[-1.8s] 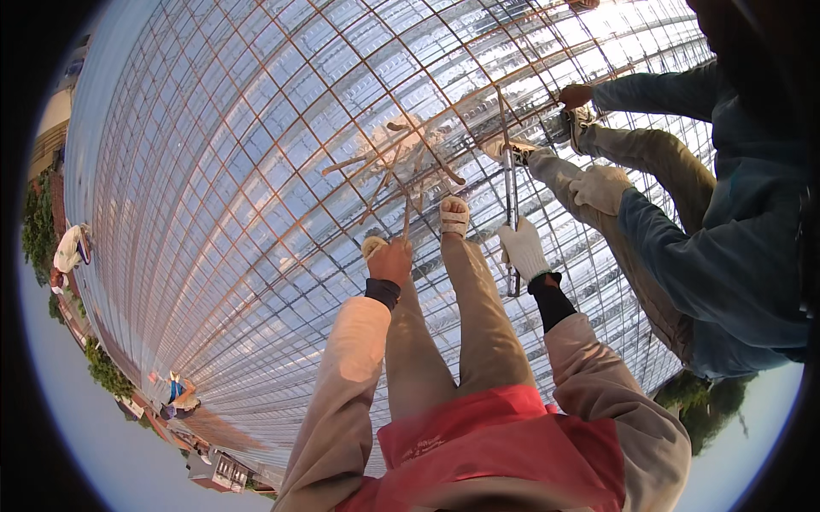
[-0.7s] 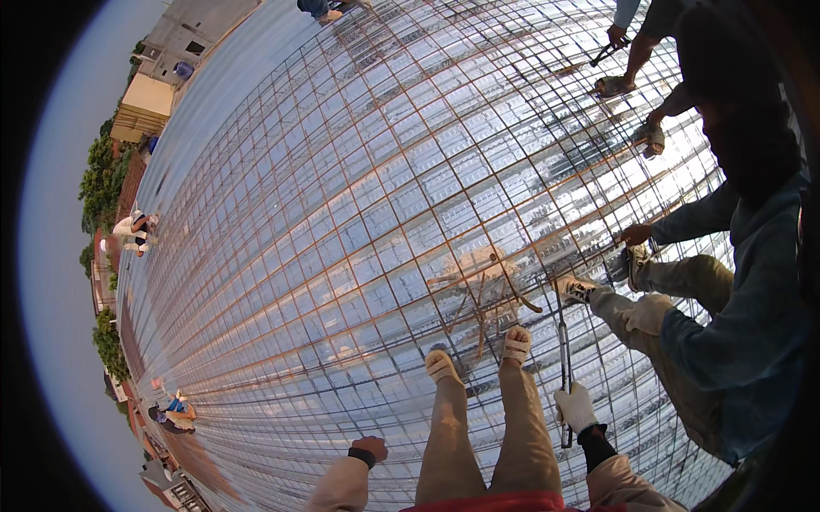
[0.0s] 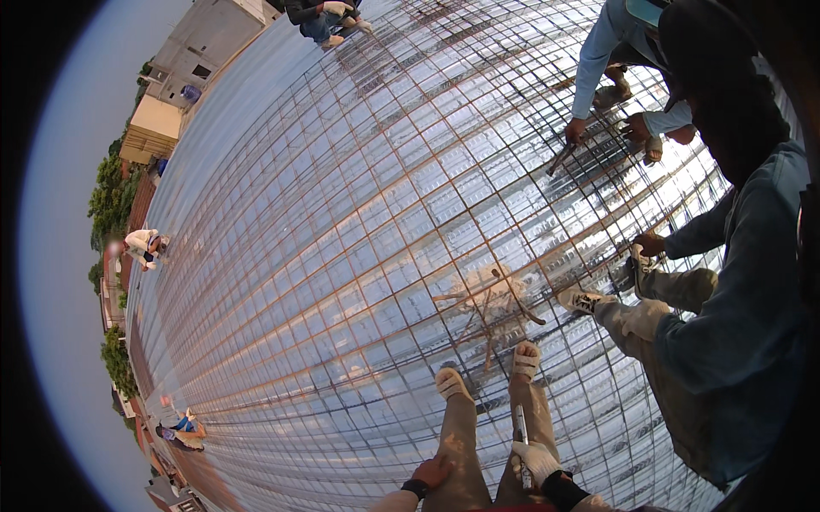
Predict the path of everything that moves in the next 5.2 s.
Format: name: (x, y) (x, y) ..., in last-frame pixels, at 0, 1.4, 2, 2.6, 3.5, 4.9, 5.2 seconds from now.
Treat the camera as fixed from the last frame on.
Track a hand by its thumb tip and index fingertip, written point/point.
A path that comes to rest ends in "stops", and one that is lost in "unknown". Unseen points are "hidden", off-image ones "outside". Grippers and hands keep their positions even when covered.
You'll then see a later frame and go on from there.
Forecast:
metal rebar bending tool: (520, 420) (510, 409) (512, 412) (502, 416) (510, 376) (486, 364) (492, 366)
left hand: (453, 462)/(443, 456) (441, 459)/(430, 445) (435, 453)/(429, 434) (422, 440)/(421, 426) (427, 439)/(428, 429) (430, 404)/(445, 406) (441, 412)/(455, 418)
right hand: (515, 446)/(516, 459) (506, 449)/(510, 461) (500, 457)/(503, 464) (487, 463)/(488, 468) (481, 417)/(480, 420) (456, 402)/(459, 402) (458, 411)/(461, 410)

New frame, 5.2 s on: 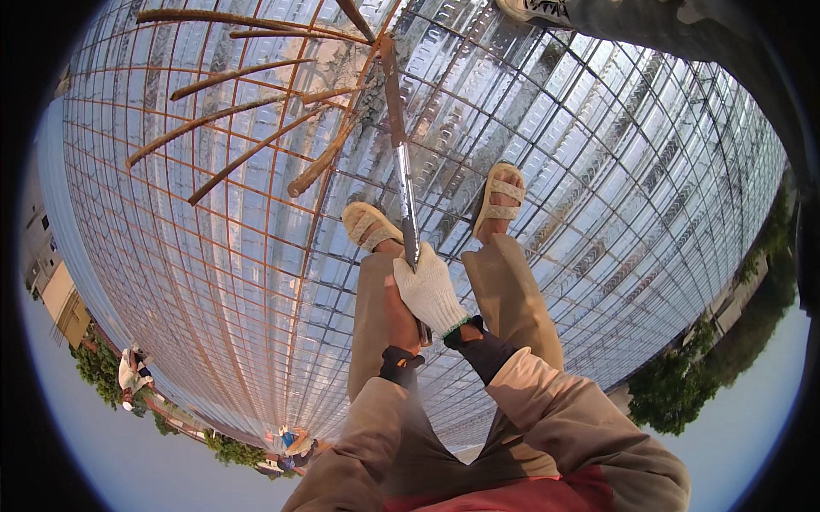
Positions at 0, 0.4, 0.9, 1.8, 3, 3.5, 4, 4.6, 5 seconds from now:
metal rebar bending tool: (401, 154) (391, 151) (388, 163) (437, 170) (451, 256) (338, 253) (198, 291) hidden hidden
rusty steel wire mesh sheet: (186, 186) (186, 186) (186, 186) (186, 186) (121, 238) (104, 256) (95, 301) (94, 304) (91, 295)
left hand: (383, 278)/(413, 268) (361, 282)/(388, 278) (373, 263)/(377, 254) (400, 271)/(420, 274) (316, 204)/(327, 212) (301, 232)/(314, 235) (282, 251)/(299, 245) (286, 251)/(301, 249) (289, 249)/(303, 241)
right hand: (401, 263)/(408, 254) (379, 259)/(389, 254) (378, 236)/(390, 233) (432, 261)/(440, 264) (452, 444)/(477, 420) (371, 454)/(397, 416) (275, 444)/(291, 411) outside outside

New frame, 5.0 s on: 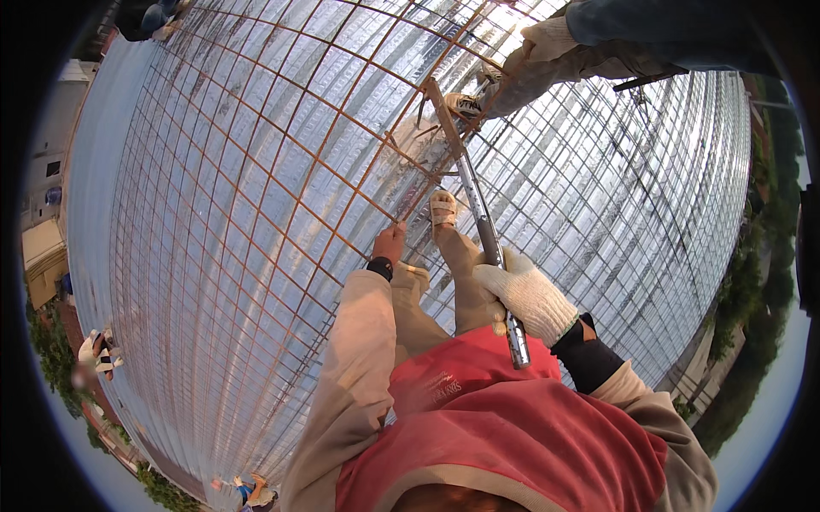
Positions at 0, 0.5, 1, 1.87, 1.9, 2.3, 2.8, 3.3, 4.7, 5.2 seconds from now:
metal rebar bending tool: (463, 164) (462, 166) (480, 168) (473, 169) (475, 170) (473, 166) (394, 179) (347, 160) (428, 170) (469, 113)
rusty steel wire mesh sheet: (237, 192) (224, 211) (225, 210) (226, 209) (227, 210) (231, 197) (211, 200) (237, 156) (324, 102) (348, 52)
left hand: (401, 223)/(398, 229) (410, 218)/(409, 227) (406, 218)/(407, 229) (405, 226)/(404, 234) (405, 227)/(404, 235) (403, 222)/(401, 231) (383, 219)/(393, 228) (344, 191)/(334, 201) (457, 186)/(453, 208) (518, 118)/(520, 140)
right hand: (477, 275)/(485, 280) (505, 276)/(518, 268) (522, 266)/(533, 260) (512, 264)/(520, 256) (514, 264)/(523, 256) (513, 268)/(528, 260) (394, 282)/(410, 270) (294, 251)/(304, 241) (454, 278)/(469, 270) (560, 216)/(571, 213)

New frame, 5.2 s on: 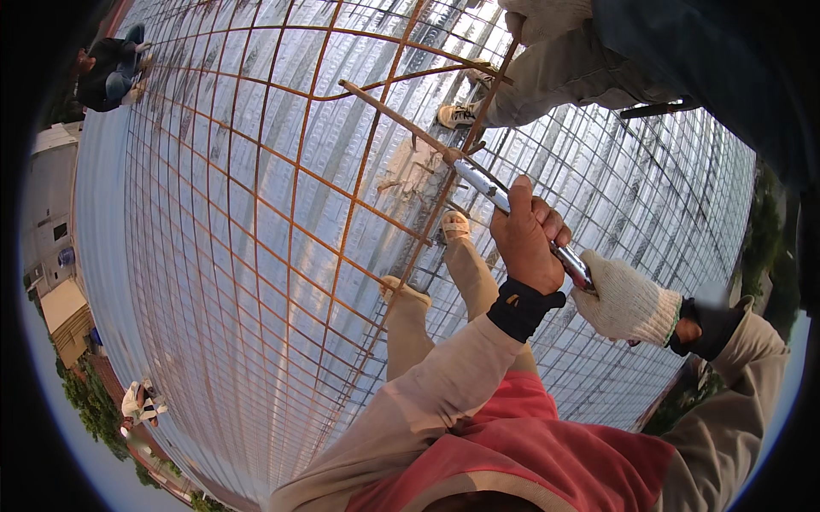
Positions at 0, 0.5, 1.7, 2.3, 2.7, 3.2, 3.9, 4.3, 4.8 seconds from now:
metal rebar bending tool: (464, 169) (458, 171) (467, 350) (499, 345) (500, 340) (497, 337) (499, 341) (497, 342) (488, 350)
rusty steel wire mesh sheet: (243, 198) (241, 237) (241, 237) (250, 260) (243, 271) (252, 281) (255, 285) stops
left hand: (529, 174)/(534, 205) (516, 183)/(518, 207) (419, 344)/(421, 340) (383, 295)/(376, 287) (387, 296)/(382, 288) (399, 301)/(396, 296) stops
right hand: (583, 295)/(596, 286) (561, 309)/(574, 300) (525, 411)/(528, 402) (564, 397)/(564, 392) (564, 396)/(565, 389) (566, 394)/(569, 384) (570, 393)/(572, 387) (564, 399)/(566, 393) (555, 405)/(558, 400)

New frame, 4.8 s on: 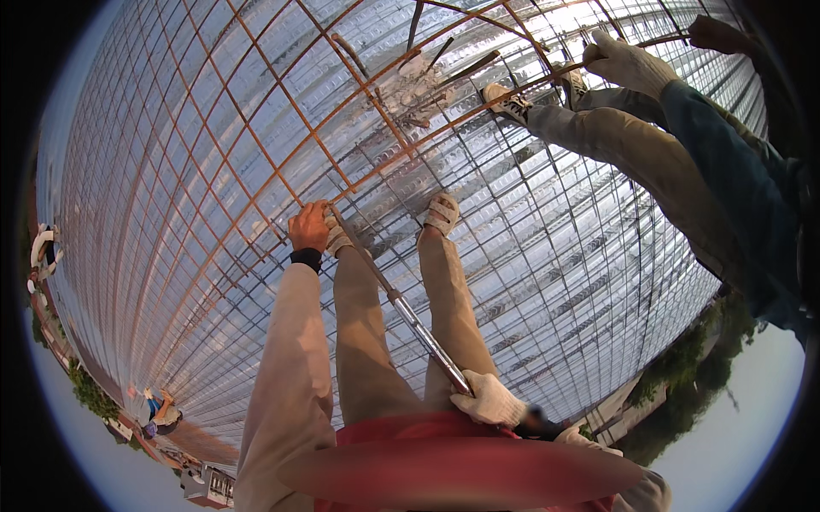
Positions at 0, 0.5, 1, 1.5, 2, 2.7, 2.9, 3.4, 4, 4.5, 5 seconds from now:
metal rebar bending tool: (397, 302) (395, 302) (397, 299) (409, 301) (411, 299) (385, 272) (369, 217) (309, 192) (272, 219) (323, 189) (404, 164)
rusty steel wire mesh sheet: (186, 134) (196, 103) (185, 106) (176, 121) (177, 122) (164, 133) (165, 128) (165, 128) (185, 80) (236, 48) (229, 47)
left hand: (321, 212)/(323, 202) (323, 211)/(324, 201) (319, 211)/(321, 204) (317, 215)/(319, 206) (318, 210)/(319, 205) (312, 213)/(312, 201) (316, 236)/(319, 225) (281, 241)/(306, 230) (291, 227)/(290, 230) (342, 196)/(339, 202) (412, 165)/(394, 148)
right hand: (454, 397)/(458, 392) (447, 399)/(451, 394) (448, 400)/(452, 397) (460, 400)/(464, 391) (461, 402)/(467, 390) (433, 393)/(442, 384) (385, 356)/(398, 354) (316, 332)/(335, 329) (514, 136)/(519, 121) (556, 113)/(541, 107) (584, 24)/(568, 4)

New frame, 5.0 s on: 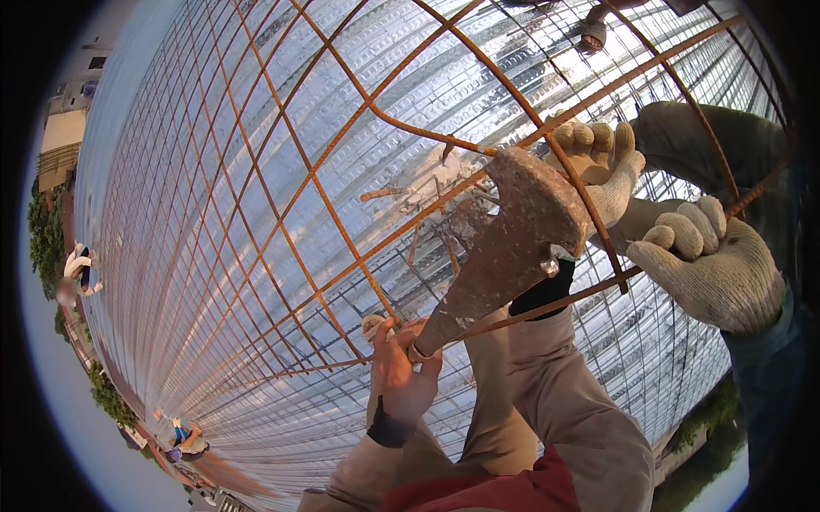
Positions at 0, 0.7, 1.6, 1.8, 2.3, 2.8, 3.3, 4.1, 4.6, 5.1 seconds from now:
metal rebar bending tool: (423, 346) (442, 331) (315, 413) (291, 404) (303, 386) (340, 376) (356, 379) (367, 381) stops
rusty steel wire mesh sheet: (237, 179) (227, 175) (215, 289) stops
left hand: (430, 347)/(413, 327) (456, 337)/(440, 328) (336, 415)/(335, 417) (310, 407)/(313, 412) (321, 393)/(322, 400) (354, 381)/(353, 387) (369, 386)/(366, 392) (380, 390)/(376, 394) (381, 388)/(378, 393) (377, 393)/(372, 400)
right hand: (634, 164)/(617, 130) (608, 64)/(588, 51) (597, 274)/(588, 264) (553, 345)/(548, 337) (483, 377)/(478, 371) (472, 390)/(469, 387) (469, 385)/(467, 381) (465, 382)/(464, 380) (469, 373)/(469, 374) (454, 383)/(455, 374)

